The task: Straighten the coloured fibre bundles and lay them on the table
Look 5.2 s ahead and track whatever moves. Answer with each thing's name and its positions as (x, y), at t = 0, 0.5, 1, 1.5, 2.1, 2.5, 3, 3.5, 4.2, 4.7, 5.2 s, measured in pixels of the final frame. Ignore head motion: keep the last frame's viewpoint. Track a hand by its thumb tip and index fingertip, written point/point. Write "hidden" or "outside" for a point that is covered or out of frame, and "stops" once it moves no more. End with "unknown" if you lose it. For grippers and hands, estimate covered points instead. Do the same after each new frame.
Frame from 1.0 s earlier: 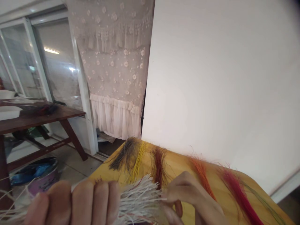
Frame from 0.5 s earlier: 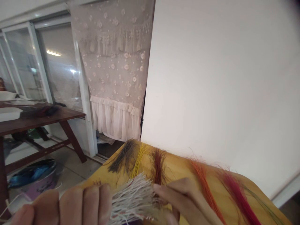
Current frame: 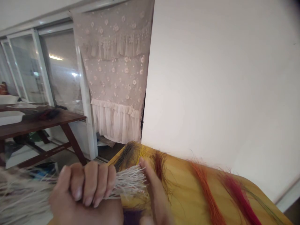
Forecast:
white fibre bundle: (47, 193) (83, 156) (88, 149) (115, 149) (118, 150) (112, 149) (107, 153) (89, 155) (75, 160) (80, 154) (73, 162)
left hand: (79, 159)/(82, 192) (130, 143)/(129, 167) (132, 141)/(133, 163) (133, 142)/(131, 160) (136, 143)/(134, 160) (134, 143)/(129, 162) (132, 146)/(126, 165) (115, 148)/(108, 167) (113, 150)/(107, 175) (118, 148)/(112, 172) (109, 148)/(105, 174)
right hand: (146, 200)/(150, 160) (159, 174)/(154, 160) (161, 171)/(154, 158) (172, 164)/(160, 155) (170, 168)/(165, 153) (150, 182)/(156, 159) (162, 183)/(161, 159) (159, 198)/(151, 170) (167, 202)/(152, 179) (167, 202)/(154, 177) (170, 202)/(157, 177)

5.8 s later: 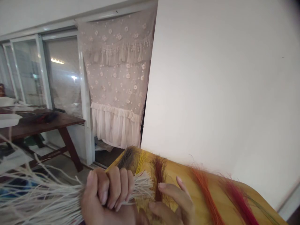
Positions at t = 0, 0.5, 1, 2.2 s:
white fibre bundle: (68, 200) (71, 198) (75, 192) (80, 188)
left hand: (96, 166)/(102, 203) (99, 164)/(104, 200) (110, 161)/(110, 198) (113, 160)/(114, 196)
right hand: (154, 200)/(153, 206) (153, 195)/(148, 200) (170, 195)/(164, 199) (167, 194)/(162, 193)

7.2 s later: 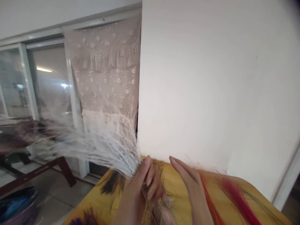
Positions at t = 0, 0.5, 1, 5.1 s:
white fibre bundle: (115, 153) (196, 159) (206, 161) hidden
left hand: (151, 158)/(150, 184) (187, 177)/(187, 177) (189, 184)/(197, 178) (164, 165)/(166, 146)
right hand: (163, 194)/(173, 162) (165, 184)/(163, 174) (179, 171)/(168, 168) unknown

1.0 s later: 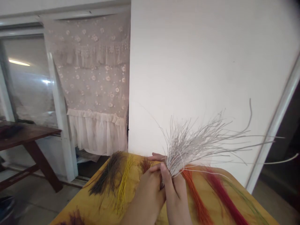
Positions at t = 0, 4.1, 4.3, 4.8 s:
white fibre bundle: (185, 154) hidden (199, 166) (200, 169)
left hand: (170, 175)/(178, 169) (150, 160)/(152, 142) (151, 160)/(154, 142) (153, 160)/(157, 143)

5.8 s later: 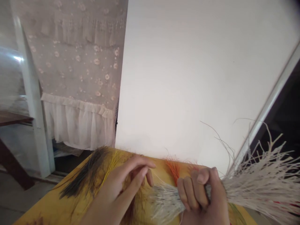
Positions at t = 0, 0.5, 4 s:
white fibre bundle: (234, 191) (247, 189) (252, 194)
left hand: (149, 168)/(154, 172) (153, 193)/(159, 186) (168, 202)/(173, 209)
right hand: (210, 164)/(200, 182) (233, 171)/(229, 192) (243, 174)/(224, 158)

